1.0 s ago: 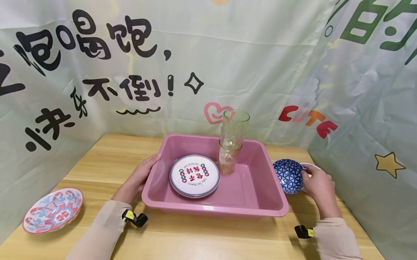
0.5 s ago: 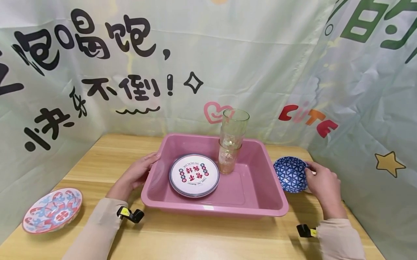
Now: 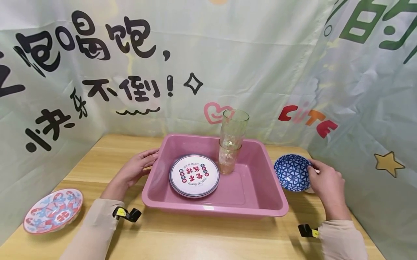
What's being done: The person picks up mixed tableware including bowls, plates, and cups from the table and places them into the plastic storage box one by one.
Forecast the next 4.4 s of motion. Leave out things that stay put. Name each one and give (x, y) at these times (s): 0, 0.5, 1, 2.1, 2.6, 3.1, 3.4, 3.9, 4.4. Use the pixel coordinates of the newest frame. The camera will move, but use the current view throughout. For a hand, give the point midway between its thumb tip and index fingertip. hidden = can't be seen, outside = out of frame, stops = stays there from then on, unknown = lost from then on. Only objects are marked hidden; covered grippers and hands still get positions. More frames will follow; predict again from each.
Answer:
blue triangle-patterned bowl: (293, 173) (295, 169) (297, 161) (264, 158) (253, 162) (248, 165) (244, 168) (238, 174) (235, 179)
left hand: (161, 152) (159, 148) (171, 142) (219, 137) (233, 141) (241, 153) (240, 159) (231, 165) (228, 170)
right hand: (315, 163) (318, 158) (319, 148) (280, 150) (268, 155) (263, 159) (259, 163) (252, 168) (250, 175)

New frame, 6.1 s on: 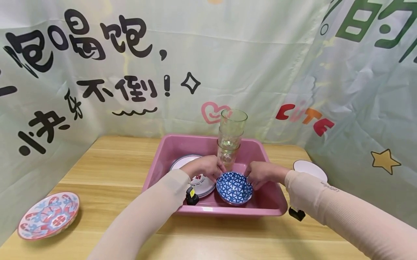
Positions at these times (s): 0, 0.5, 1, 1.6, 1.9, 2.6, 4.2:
left hand: (226, 177) (229, 172) (224, 167) (200, 154) (188, 151) (153, 150) (80, 179)
right hand: (250, 181) (254, 177) (258, 166) (268, 166) (272, 166) (276, 172) (275, 172)

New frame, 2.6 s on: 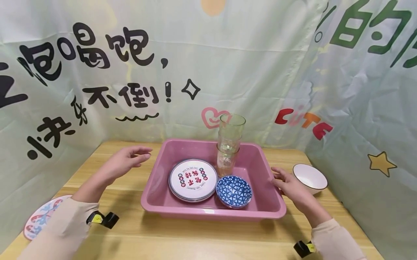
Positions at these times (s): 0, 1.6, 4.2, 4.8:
pink and blue floral bowl: (42, 217) (42, 217) (85, 200) (90, 182)
left hand: (154, 153) (83, 182) (73, 194) (79, 180)

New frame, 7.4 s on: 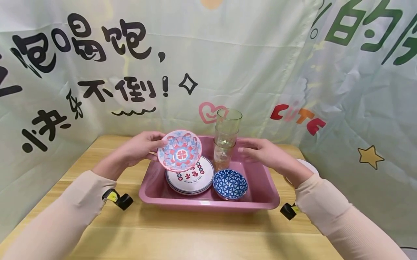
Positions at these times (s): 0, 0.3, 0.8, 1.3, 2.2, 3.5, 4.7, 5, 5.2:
pink and blue floral bowl: (179, 151) (192, 152) (207, 155) (216, 156) (228, 167) (228, 180) stops
left hand: (171, 143) (185, 143) (201, 145) (210, 146) (222, 160) (220, 173) (220, 171) (220, 167) (217, 163)
right hand: (240, 146) (234, 148) (228, 150) (230, 152) (243, 165) (244, 177) (247, 176) (249, 172) (248, 170)

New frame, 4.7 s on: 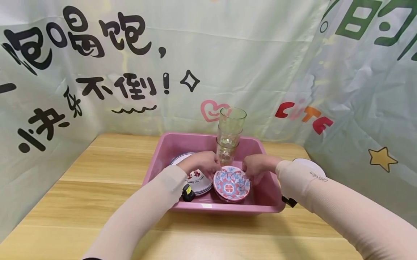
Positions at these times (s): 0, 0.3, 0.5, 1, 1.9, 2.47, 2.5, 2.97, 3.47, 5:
left hand: (223, 171) (223, 167) (220, 164) (207, 157) (169, 147) (159, 149) (159, 149) (162, 153) stops
right hand: (251, 178) (253, 174) (253, 171) (253, 165) (270, 162) (292, 165) (293, 165) (307, 164) (322, 168) unknown

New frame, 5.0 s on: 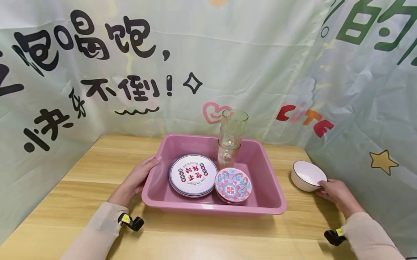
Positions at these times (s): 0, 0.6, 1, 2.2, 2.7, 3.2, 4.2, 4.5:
white bowl with dark rim: hidden (307, 177) (304, 179) (303, 176) (299, 170) (294, 163) (278, 159) (271, 160)
left hand: (164, 156) (164, 156) (165, 156) (165, 156) (164, 155) (163, 147) (206, 136) (219, 139)

